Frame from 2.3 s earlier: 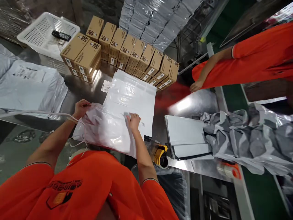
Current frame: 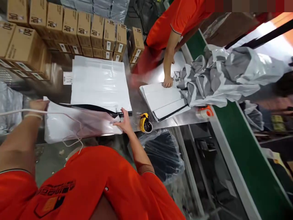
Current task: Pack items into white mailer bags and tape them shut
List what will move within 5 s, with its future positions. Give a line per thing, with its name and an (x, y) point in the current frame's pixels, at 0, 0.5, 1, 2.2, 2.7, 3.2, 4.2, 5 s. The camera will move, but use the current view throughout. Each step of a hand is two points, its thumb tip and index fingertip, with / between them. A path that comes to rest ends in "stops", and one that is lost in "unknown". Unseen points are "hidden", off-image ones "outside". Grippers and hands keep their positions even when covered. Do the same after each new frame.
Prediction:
white plastic mailer bag: (82, 124) (88, 121) (91, 123) (83, 121) (118, 109) (116, 115) (121, 118) (119, 120)
right hand: (112, 121)/(117, 112) (119, 104)/(118, 106) (116, 103)/(117, 102) unknown

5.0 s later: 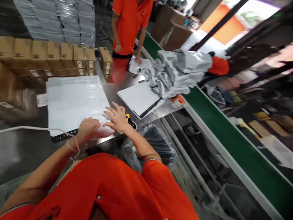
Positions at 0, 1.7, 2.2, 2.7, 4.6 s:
white plastic mailer bag: (101, 125) (100, 127) (98, 127) (98, 127) (88, 134)
yellow tape dispenser: (130, 122) (116, 118) (119, 121) (113, 118) hidden
left hand: (99, 123)/(97, 127) (92, 107)/(96, 108) (84, 102)/(80, 107) (89, 112)/(85, 113) (67, 139)/(71, 124)
right hand: (100, 123)/(102, 116) (121, 125)/(121, 124) (123, 128)/(124, 126) (116, 121)/(120, 122) unknown

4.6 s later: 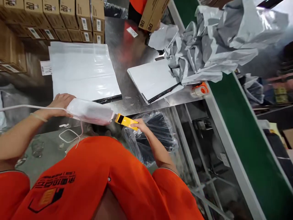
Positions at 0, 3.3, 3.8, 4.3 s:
white plastic mailer bag: (90, 112) (88, 118) (87, 112) (87, 112)
yellow tape dispenser: hidden (131, 96) (105, 123) (106, 124)
left hand: (70, 113)/(73, 99) (83, 128)/(81, 127) (88, 111)/(90, 116) (90, 102)/(86, 105)

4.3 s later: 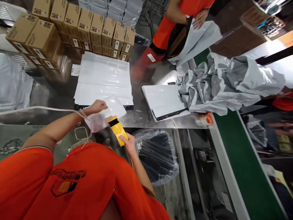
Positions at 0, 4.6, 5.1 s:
white plastic mailer bag: (104, 114) (113, 121) (113, 121)
left hand: (107, 106)/(103, 108) (116, 105)/(121, 98) (118, 104)/(118, 99)

